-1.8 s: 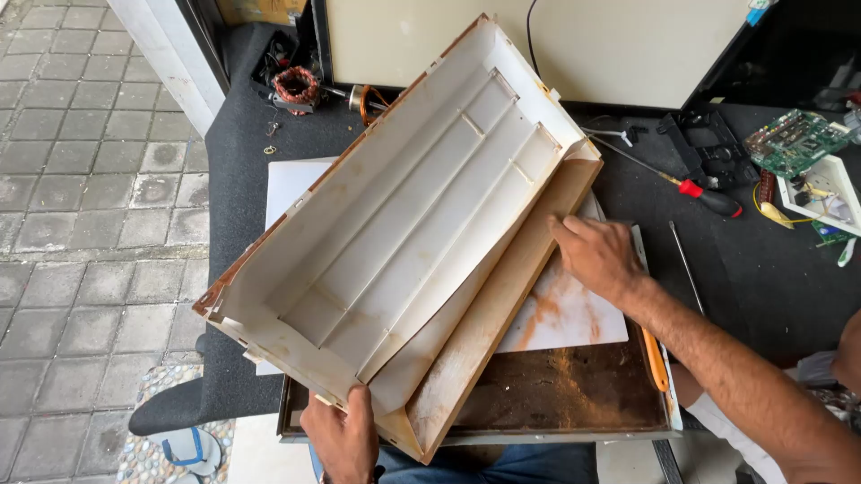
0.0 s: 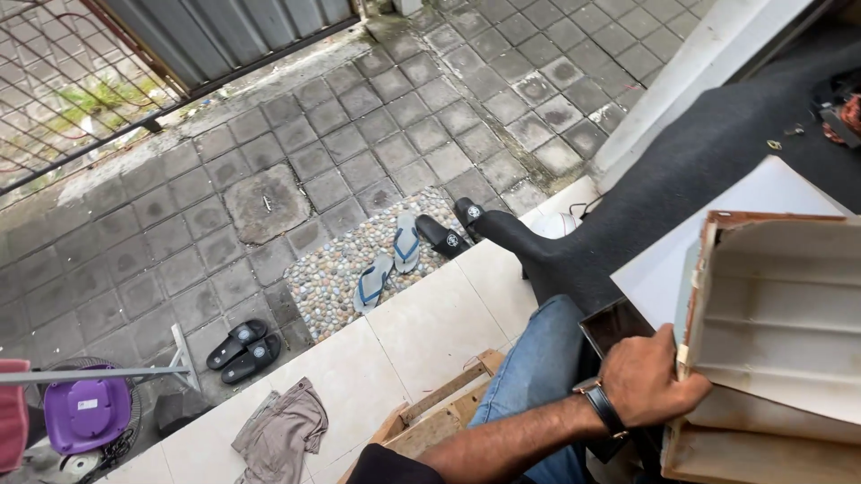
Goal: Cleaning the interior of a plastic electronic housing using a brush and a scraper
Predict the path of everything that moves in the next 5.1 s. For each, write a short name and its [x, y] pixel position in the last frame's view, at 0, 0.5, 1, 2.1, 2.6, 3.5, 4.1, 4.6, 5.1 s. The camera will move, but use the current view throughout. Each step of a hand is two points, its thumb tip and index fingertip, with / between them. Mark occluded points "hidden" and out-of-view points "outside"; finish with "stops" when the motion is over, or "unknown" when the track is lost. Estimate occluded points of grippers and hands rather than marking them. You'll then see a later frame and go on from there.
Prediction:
rust-stained white plastic housing: [780, 336] [758, 333] [834, 376] outside outside outside stops
left hand: [700, 376]/[667, 356] [686, 389]/[676, 385] [709, 404]/[673, 378] [696, 403]/[684, 385] [691, 400]/[684, 381] [692, 394]/[679, 376] [694, 389]/[673, 376] [697, 392]/[673, 378] [691, 399]/[678, 380]

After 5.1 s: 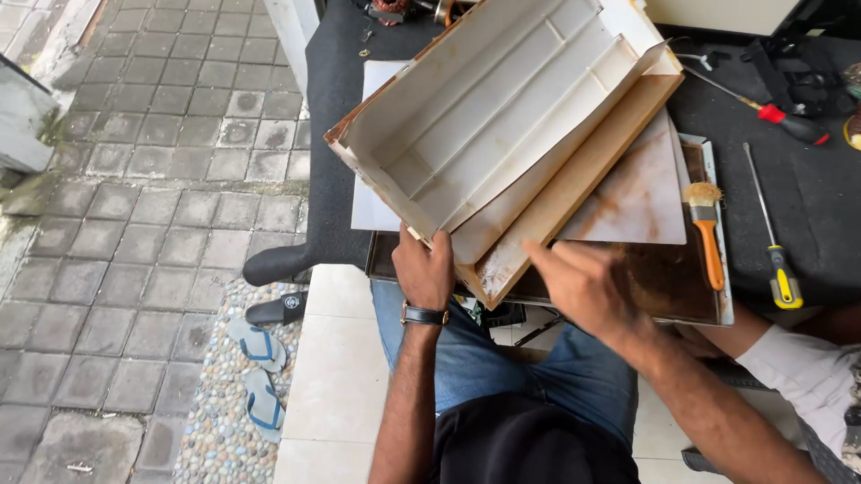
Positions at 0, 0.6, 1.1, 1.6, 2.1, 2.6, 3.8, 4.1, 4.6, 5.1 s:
left hand: [439, 236]/[429, 231] [440, 238]/[428, 236] [440, 239]/[428, 237] [441, 238]/[427, 234] [441, 239]/[428, 237] [442, 240]/[430, 237] [442, 245]/[432, 236] [440, 246]/[431, 240] [438, 243]/[434, 245] [438, 244]/[432, 249]
right hand: [544, 253]/[526, 243] [504, 277]/[491, 272] [500, 285]/[483, 282] [503, 299]/[485, 289] [518, 300]/[504, 294] [528, 265]/[514, 255] [549, 238]/[536, 227] [554, 229]/[542, 218] [567, 209]/[561, 186] [579, 207]/[571, 180]

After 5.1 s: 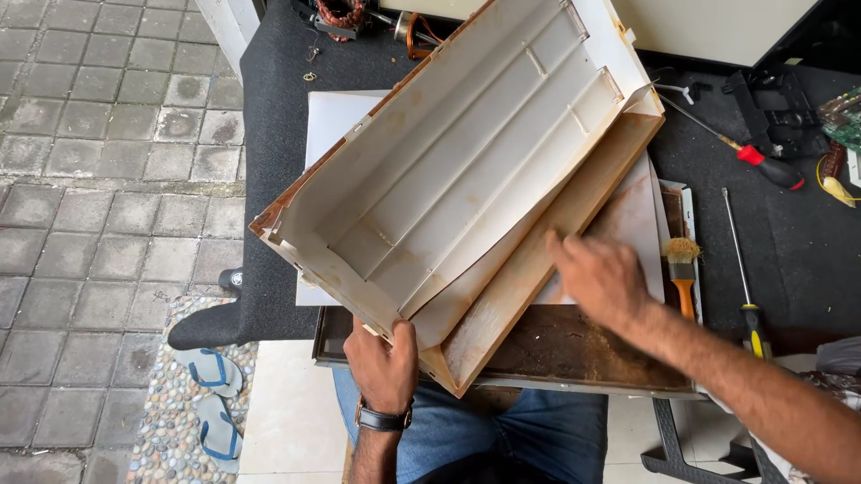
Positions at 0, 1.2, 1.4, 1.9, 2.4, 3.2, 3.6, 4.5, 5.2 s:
rust-stained white plastic housing: [457, 195] [460, 188] [457, 185] [458, 181] [458, 177] [463, 186] [466, 177] [523, 145] [501, 105]
left hand: [394, 326]/[387, 332] [392, 325]/[386, 331] [393, 325]/[387, 331] [394, 327]/[388, 334] [393, 325]/[387, 333] [395, 327]/[388, 329] [395, 329]/[385, 334] [389, 266]/[388, 231] [370, 243]/[365, 223]
right hand: [552, 267]/[544, 238] [556, 242]/[552, 210] [562, 229]/[562, 201] [576, 230]/[571, 202] [555, 276]/[542, 255] [556, 290]/[539, 269] [605, 221]/[602, 195] [678, 305]/[700, 275] [762, 36]/[687, 53]

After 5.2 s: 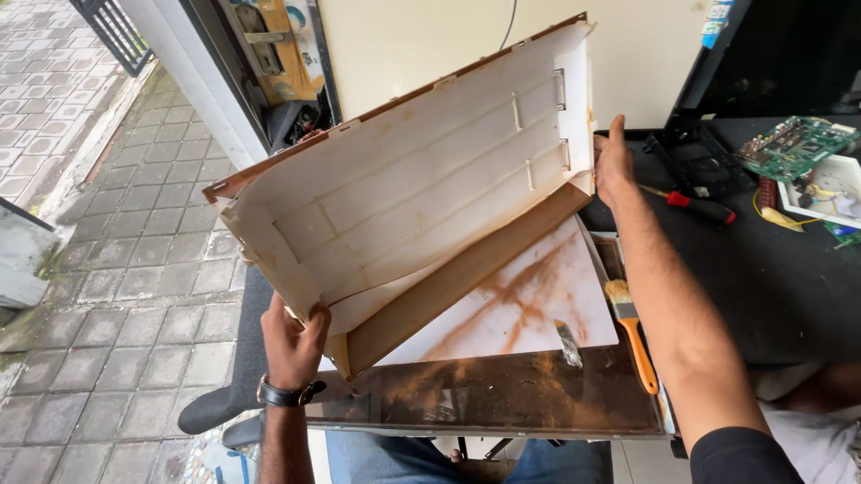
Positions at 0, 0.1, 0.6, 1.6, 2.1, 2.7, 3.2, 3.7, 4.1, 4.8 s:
rust-stained white plastic housing: [414, 195] [415, 191] [467, 225] [482, 295] [499, 238] [491, 234] [486, 220] [477, 216] [474, 221] [475, 224]
left hand: [316, 311]/[310, 296] [318, 307]/[311, 289] [304, 288]/[292, 280] [319, 346]/[305, 312] [320, 260]/[301, 254] [322, 252]/[304, 249] [328, 262]/[285, 269] [525, 311]/[511, 268] [508, 276]/[508, 268] [518, 258]/[513, 262]
right hand: [616, 115]/[574, 134] [610, 111]/[580, 129] [645, 142]/[624, 138] [696, 245]/[674, 233] [698, 247]/[674, 235] [685, 194]/[660, 191] [690, 184]/[663, 184] [710, 201]/[681, 187] [715, 206]/[684, 193] [716, 204]/[681, 196]

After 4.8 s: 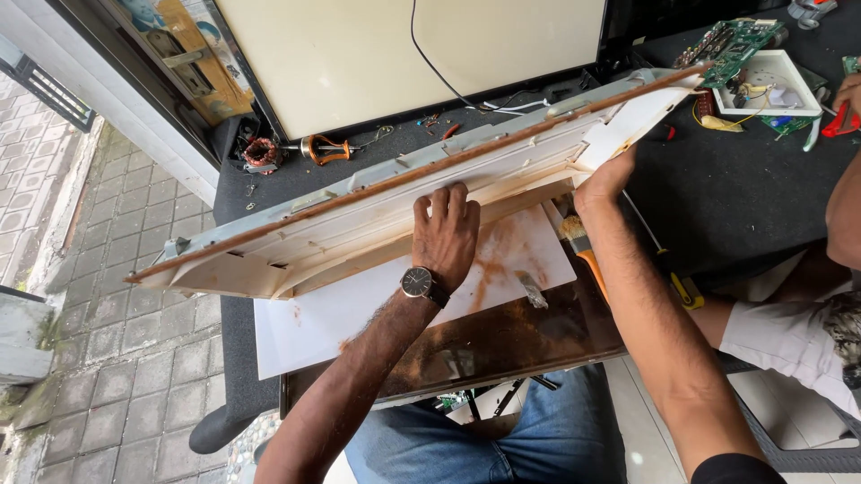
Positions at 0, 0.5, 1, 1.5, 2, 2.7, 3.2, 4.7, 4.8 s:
rust-stained white plastic housing: [424, 191] [422, 193] [426, 194] [423, 196] [421, 194] [426, 197] [413, 177] [423, 169] [423, 167]
orange-handled paintbrush: [587, 257] [587, 257] [587, 257] [589, 257] [574, 227] [544, 222] [507, 236] [339, 293] [315, 301]
left hand: [468, 213]/[464, 218] [461, 215]/[464, 213] [461, 216]/[465, 210] [458, 217]/[466, 206] [457, 217]/[465, 206] [458, 218]/[465, 206] [458, 204]/[458, 193] stops
right hand: [642, 118]/[616, 120] [639, 115]/[615, 122] [647, 117]/[622, 128] [583, 266]/[604, 253] [573, 233]/[584, 233] [544, 232]/[545, 237] [514, 248]/[516, 253] [338, 302]/[352, 296] [321, 307]/[336, 302]

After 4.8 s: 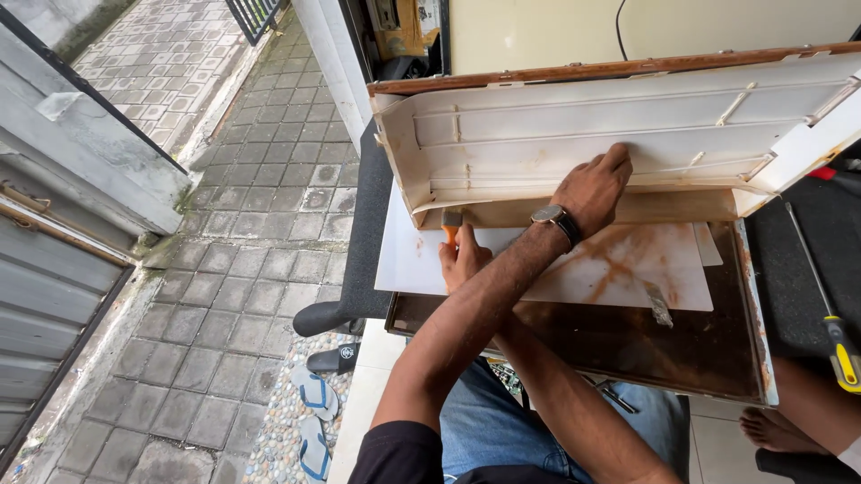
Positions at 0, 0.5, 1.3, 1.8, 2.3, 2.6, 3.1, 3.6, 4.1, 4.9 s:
rust-stained white plastic housing: [592, 141] [591, 136] [582, 142] [581, 141] [575, 145] [571, 143] [569, 146] [572, 143] [573, 132] [565, 145]
orange-handled paintbrush: [451, 233] [452, 241] [597, 247] [672, 235] [734, 230] [736, 221] [740, 233] [707, 231] [607, 233] hidden
left hand: [611, 188]/[623, 175] [606, 194]/[623, 177] [609, 197]/[622, 177] [616, 194]/[618, 174] [615, 195]/[617, 176] [616, 194]/[617, 177] [616, 194]/[616, 180] [614, 194]/[614, 180] [614, 194]/[614, 178] [596, 179]/[598, 171]
right hand: [443, 243]/[458, 243] [455, 257]/[467, 256] [596, 263]/[601, 259] [660, 263]/[660, 233] [724, 267]/[730, 235] [722, 260]/[731, 228] [725, 265]/[728, 236] [697, 261]/[698, 232] [591, 253]/[595, 238] [558, 239]/[560, 245]

